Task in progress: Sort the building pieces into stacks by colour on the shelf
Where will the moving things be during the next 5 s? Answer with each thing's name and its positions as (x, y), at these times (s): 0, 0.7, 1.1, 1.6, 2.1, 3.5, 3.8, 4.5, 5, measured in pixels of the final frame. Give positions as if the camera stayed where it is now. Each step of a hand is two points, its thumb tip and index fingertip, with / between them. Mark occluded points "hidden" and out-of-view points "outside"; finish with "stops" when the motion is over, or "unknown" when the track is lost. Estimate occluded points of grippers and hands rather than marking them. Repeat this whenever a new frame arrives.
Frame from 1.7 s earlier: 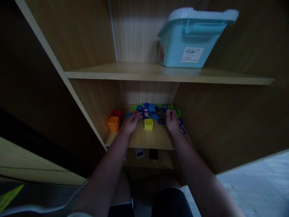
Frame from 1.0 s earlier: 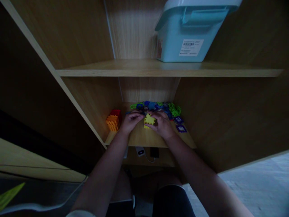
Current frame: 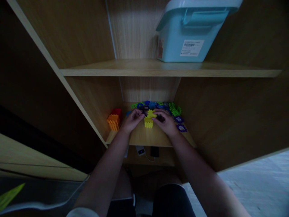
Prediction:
yellow toothed building piece: (151, 114) (149, 119) (149, 119) (149, 119) (149, 118) hidden hidden hidden hidden
stack of yellow building pieces: (149, 123) (149, 123) (149, 123) (149, 123) (149, 123) (149, 121) (149, 121) (147, 124) (133, 130)
left hand: (145, 116)/(142, 115) (149, 126)/(147, 114) (149, 125)/(147, 115) (149, 125)/(147, 115) (149, 126)/(147, 115) (149, 129)/(148, 118) (149, 129)/(148, 119) (142, 135)/(140, 126) (127, 151)/(128, 144)
right hand: (152, 119)/(153, 115) (150, 122)/(152, 119) (150, 123)/(151, 118) (150, 123)/(151, 119) (152, 120)/(153, 116) (150, 128)/(151, 116) (150, 129)/(150, 116) (148, 131)/(148, 118) (135, 138)/(135, 123)

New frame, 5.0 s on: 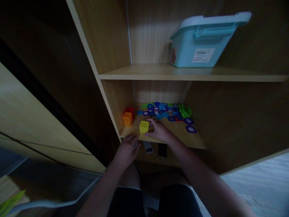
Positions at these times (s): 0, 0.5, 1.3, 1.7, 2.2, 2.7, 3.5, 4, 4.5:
stack of yellow building pieces: (144, 127) (129, 129) (125, 128) (124, 127) (125, 126) stops
left hand: (138, 144)/(139, 138) (131, 144)/(133, 143) (128, 142)/(129, 137) (128, 142)/(129, 137) (131, 141)/(129, 135) (131, 141)/(128, 134) (133, 136)/(128, 137) (132, 133)/(126, 138) (131, 133)/(125, 136)
right hand: (145, 135)/(146, 121) (131, 137)/(133, 122) (129, 136)/(131, 127) (130, 132)/(130, 128) (130, 132)/(130, 129) (131, 131)/(131, 129) (134, 129)/(132, 129) stops

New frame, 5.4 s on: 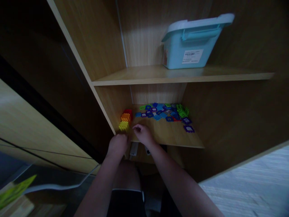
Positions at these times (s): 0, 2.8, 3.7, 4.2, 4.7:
light blue toothed building piece: (138, 115) hidden hidden hidden (152, 123)
left hand: (130, 137)/(126, 141) (145, 117)/(144, 114) (146, 116)/(144, 116) unknown
right hand: (134, 129)/(132, 129) (151, 121)/(150, 116) (153, 120)/(152, 114) (160, 117)/(162, 114) (161, 117)/(162, 114)

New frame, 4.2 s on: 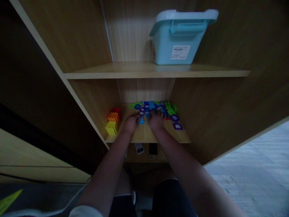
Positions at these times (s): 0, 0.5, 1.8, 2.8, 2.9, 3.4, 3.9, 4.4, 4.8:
light blue toothed building piece: (148, 115) (148, 115) (142, 119) (145, 120) (143, 123) (142, 123) (144, 122) stops
right hand: (150, 116)/(151, 113) (151, 116)/(152, 113) (144, 121)/(144, 119) (146, 121)/(149, 119) (145, 124)/(148, 121) (145, 128)/(146, 124) (146, 125)/(147, 122) stops

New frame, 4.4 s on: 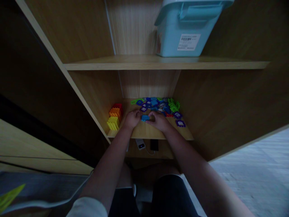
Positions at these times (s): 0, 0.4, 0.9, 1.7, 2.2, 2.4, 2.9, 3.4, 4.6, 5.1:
light blue toothed building piece: (154, 109) (154, 109) (154, 109) (152, 111) (145, 113) (145, 113) (150, 109) (150, 109) (145, 115) (145, 116)
left hand: (139, 113)/(142, 115) (139, 113)/(142, 116) (139, 113)/(142, 115) (140, 112)/(142, 113) (143, 111)/(141, 109) (143, 111)/(141, 108) (149, 123)/(145, 111) (144, 123)/(145, 111) (135, 109)/(139, 110) (139, 112)/(142, 112)
right hand: (147, 121)/(148, 117) (147, 121)/(148, 117) (150, 115)/(152, 112) (153, 113)/(150, 111) (145, 119)/(144, 114) (145, 118)/(145, 114) (152, 113)/(152, 110) (153, 113)/(153, 109) (147, 118)/(149, 113) (147, 120)/(148, 114)

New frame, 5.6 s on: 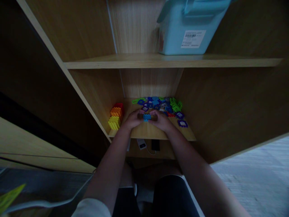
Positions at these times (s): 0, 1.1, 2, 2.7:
right hand: (149, 120)/(150, 115) (150, 121)/(149, 115) (149, 121)/(149, 115) (158, 110)/(157, 110)

